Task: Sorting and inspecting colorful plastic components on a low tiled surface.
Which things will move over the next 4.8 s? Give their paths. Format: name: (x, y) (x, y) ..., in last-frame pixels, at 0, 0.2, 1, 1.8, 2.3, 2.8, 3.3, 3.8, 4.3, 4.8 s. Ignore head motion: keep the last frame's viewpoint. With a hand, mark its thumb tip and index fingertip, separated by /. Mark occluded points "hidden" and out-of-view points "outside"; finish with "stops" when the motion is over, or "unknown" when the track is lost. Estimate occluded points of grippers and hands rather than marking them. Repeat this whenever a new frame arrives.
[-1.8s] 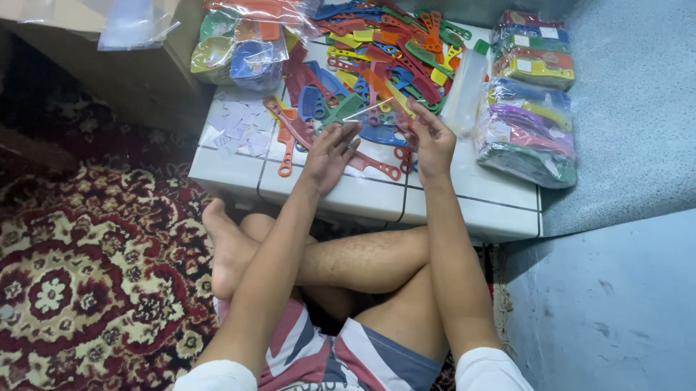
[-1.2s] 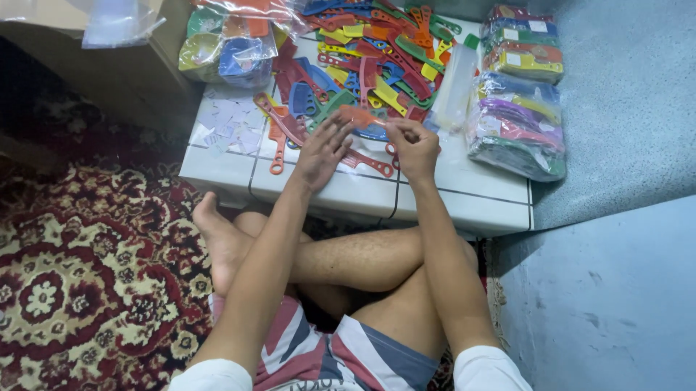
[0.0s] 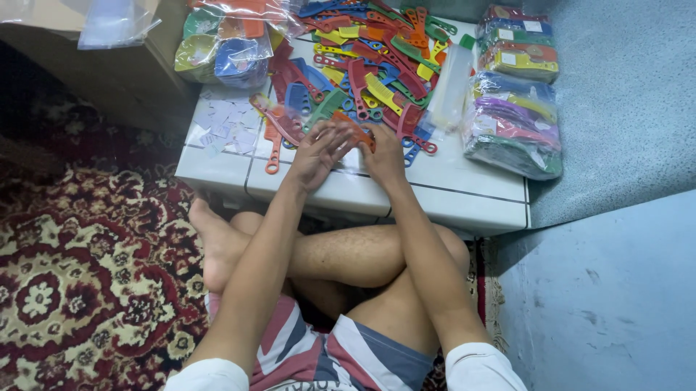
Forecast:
orange plastic comb: (353, 128) (354, 118) (381, 106) (390, 122) (391, 122) (389, 123) (385, 127) (339, 130) (328, 125) (330, 120)
clear plastic sleeve: (313, 128) (312, 123) (317, 125) (315, 127) (315, 127) (314, 126) (314, 127) (311, 125) (309, 117) (315, 104)
right hand: (359, 144)/(360, 124) (360, 131)/(360, 122) (380, 124)/(372, 133) (381, 124)/(424, 103) (389, 123)/(414, 105) (387, 123)/(416, 106) (385, 125)/(406, 115) (356, 138)/(351, 131) (355, 142)/(356, 129) (347, 153)/(346, 120)

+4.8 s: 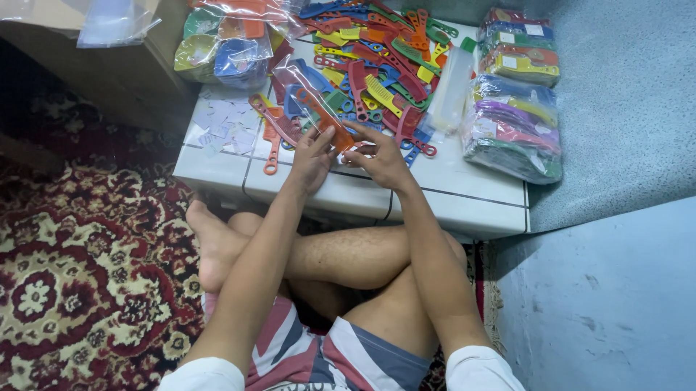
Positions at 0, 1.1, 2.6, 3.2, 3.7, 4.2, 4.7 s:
orange plastic comb: (327, 121) (327, 107) (332, 107) (338, 99) (337, 104) (346, 101) (345, 107)
clear plastic sleeve: (312, 104) (322, 104) (329, 102) (337, 98) (336, 102) (345, 99) (342, 104)
left hand: (334, 128)/(333, 117) (339, 133)/(337, 124) (339, 131)/(344, 128) (347, 135)/(350, 126) (342, 132)/(340, 124) (347, 137)/(346, 126) (348, 140)/(347, 131)
right hand: (344, 154)/(343, 121) (348, 143)/(342, 120) (353, 138)/(349, 116) (353, 138)/(358, 119) (353, 138)/(354, 118) (355, 142)/(364, 116) (358, 139)/(362, 117)

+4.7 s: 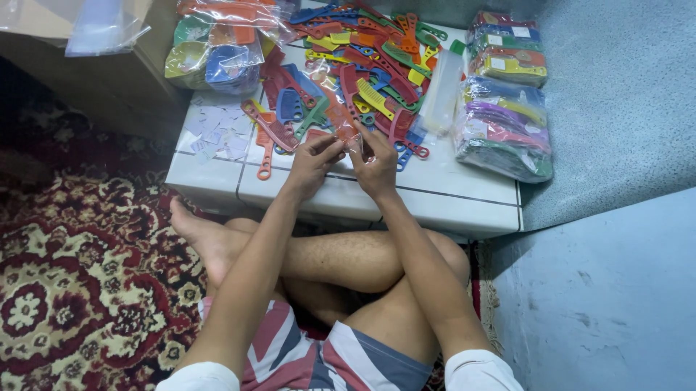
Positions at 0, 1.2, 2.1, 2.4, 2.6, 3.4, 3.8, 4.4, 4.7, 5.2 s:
orange plastic comb: (337, 111) (329, 110) (322, 103) (351, 81) (358, 46) (218, 11) stops
clear plastic sleeve: (335, 108) (328, 108) (321, 100) (350, 79) (357, 44) (218, 12) stops
clear plastic sleeve: hidden hidden hidden hidden hidden (436, 83) (439, 92) (340, 79) (307, 120) (317, 132)
left hand: (342, 143)/(340, 134) (343, 147)/(322, 127) (338, 139)/(321, 124) (338, 140)/(325, 127) (342, 145)/(330, 128) (349, 153)/(340, 129) (348, 154)/(342, 133) (345, 139)/(351, 132) (329, 133)/(333, 129) (341, 135)/(340, 132)
right hand: (351, 142)/(355, 121) (348, 144)/(356, 126) (338, 135)/(342, 123) (361, 112)/(364, 100) (373, 92)/(378, 77) (418, 117)/(423, 94) (435, 131)/(436, 117) (353, 123)/(341, 112) (340, 141)/(319, 125) (355, 78)/(351, 63)

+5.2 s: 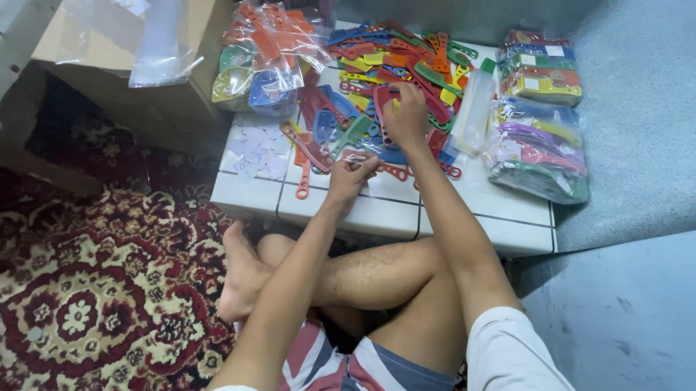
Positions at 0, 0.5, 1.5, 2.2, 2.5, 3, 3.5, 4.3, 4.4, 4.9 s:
orange plastic comb: (399, 60) (399, 57) (406, 166) (410, 165) (410, 163) (411, 164) (409, 163) (388, 164) stops
clear plastic sleeve: (355, 155) (352, 157) (339, 156) (343, 157) (344, 156) (345, 154) (345, 153) (339, 155) stops
left hand: (377, 158)/(376, 154) (377, 155)/(376, 156) (363, 151)/(363, 153) stops
right hand: (392, 102)/(388, 89) (397, 69)/(394, 69) (427, 160)/(435, 151) (435, 164)/(438, 159) (434, 163)/(438, 159) (434, 164)/(437, 158) (434, 162)/(436, 158) (412, 163)/(422, 150) (410, 166)/(419, 152) (408, 163)/(413, 151)

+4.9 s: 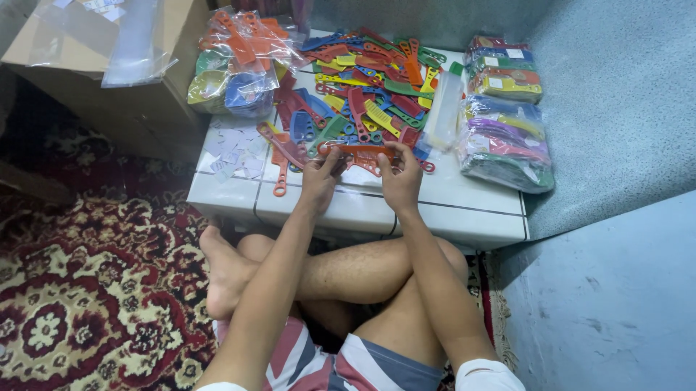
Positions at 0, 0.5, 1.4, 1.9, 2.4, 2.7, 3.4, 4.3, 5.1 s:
orange plastic comb: (361, 152) (360, 152) (346, 158) (350, 148) (364, 138) (361, 138) (376, 146) (380, 147) (374, 141)
clear plastic sleeve: (314, 148) (314, 147) (322, 150) (330, 127) (361, 125) (360, 128) (381, 139) (384, 143) (377, 136)
left hand: (340, 148)/(343, 149) (341, 148)/(348, 150) (363, 166)/(355, 172) (352, 154)/(345, 144) (375, 182)/(351, 138) (370, 178)/(358, 142) (360, 167)/(356, 152) (360, 169)/(356, 152) (362, 166)/(356, 157)
right hand: (382, 155)/(386, 143) (382, 154)/(386, 145) (373, 162)/(372, 154) (365, 171)/(367, 160) (370, 167)/(374, 158) (365, 166)/(370, 159) (370, 149)/(379, 144) (376, 149)/(382, 147) (367, 155)/(366, 156)

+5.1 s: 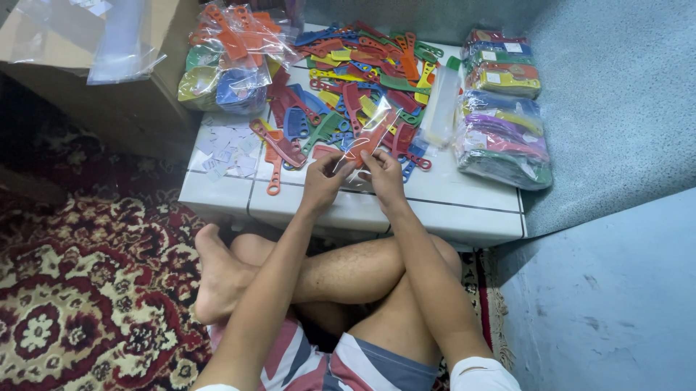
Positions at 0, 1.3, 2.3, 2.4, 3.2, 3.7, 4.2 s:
orange plastic comb: (370, 138) (362, 133) (255, 35) stops
clear plastic sleeve: (373, 133) (360, 127) (256, 38) stops
clear plastic sleeve: hidden hidden hidden hidden (441, 106) (344, 143) (333, 148)
left hand: (357, 164)/(351, 155) (359, 166)/(349, 152) (351, 163)/(352, 158) (352, 162)/(353, 158) (352, 162)/(352, 157) (358, 162)/(346, 146) (345, 157)/(340, 146)
right hand: (362, 152)/(361, 154) (362, 162)/(378, 144) (329, 85)/(345, 64) (377, 107)/(385, 90) (446, 134)/(450, 119) (350, 156)/(337, 138) (341, 156)/(337, 130)

